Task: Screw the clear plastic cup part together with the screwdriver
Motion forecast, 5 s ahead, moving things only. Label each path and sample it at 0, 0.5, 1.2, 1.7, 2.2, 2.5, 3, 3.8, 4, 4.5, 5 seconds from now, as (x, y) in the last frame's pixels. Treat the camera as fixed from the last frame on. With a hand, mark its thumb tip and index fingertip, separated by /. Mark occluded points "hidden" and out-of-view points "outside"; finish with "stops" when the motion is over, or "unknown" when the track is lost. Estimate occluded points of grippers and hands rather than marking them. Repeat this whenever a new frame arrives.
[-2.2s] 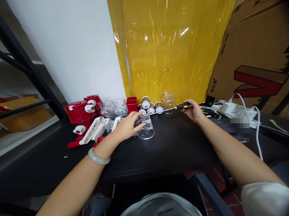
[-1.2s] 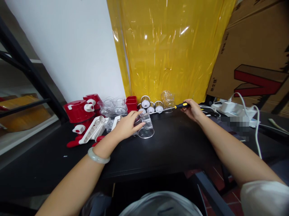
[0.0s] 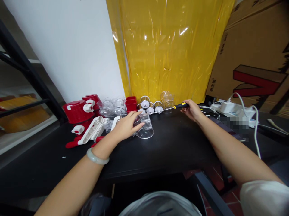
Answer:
right hand: (183, 100)/(185, 102) (185, 97)/(186, 103) (184, 103)/(186, 102) (184, 103)/(186, 102) (181, 101)/(185, 102) (182, 102)/(185, 102) (185, 104)/(186, 101) (185, 107)/(185, 100) (184, 102)/(185, 100) (182, 99)/(184, 102) (184, 103)/(185, 102)

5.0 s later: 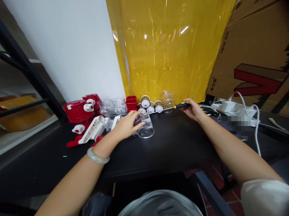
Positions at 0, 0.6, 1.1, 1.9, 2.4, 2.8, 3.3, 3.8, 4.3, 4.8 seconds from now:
right hand: (185, 102)/(186, 101) (182, 100)/(185, 103) (186, 100)/(186, 101) (187, 95)/(186, 102) (185, 97)/(185, 102) (183, 99)/(186, 101) (185, 96)/(184, 102) (186, 97)/(185, 101) (183, 99)/(185, 101) (183, 98)/(184, 102)

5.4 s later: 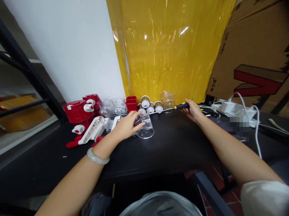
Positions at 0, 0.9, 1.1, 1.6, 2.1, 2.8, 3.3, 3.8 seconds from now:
right hand: (183, 97)/(186, 103) (183, 100)/(186, 101) (184, 100)/(185, 101) (184, 99)/(186, 101) (185, 98)/(186, 101) (186, 103)/(186, 101) (187, 104)/(186, 100) (182, 97)/(185, 101)

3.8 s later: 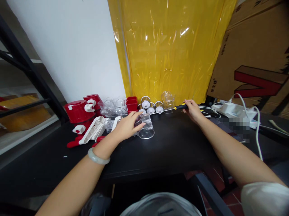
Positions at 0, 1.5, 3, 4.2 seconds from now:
black and yellow screwdriver: (176, 108) (176, 108) (184, 104) hidden
clear plastic cup part: (144, 126) (145, 126) (144, 111) (155, 106)
left hand: (144, 123)/(143, 112) (148, 127)/(151, 118) (143, 114)/(140, 104) (156, 110)/(149, 98)
right hand: (182, 98)/(185, 102) (184, 100)/(187, 102) (193, 97)/(196, 98) unknown

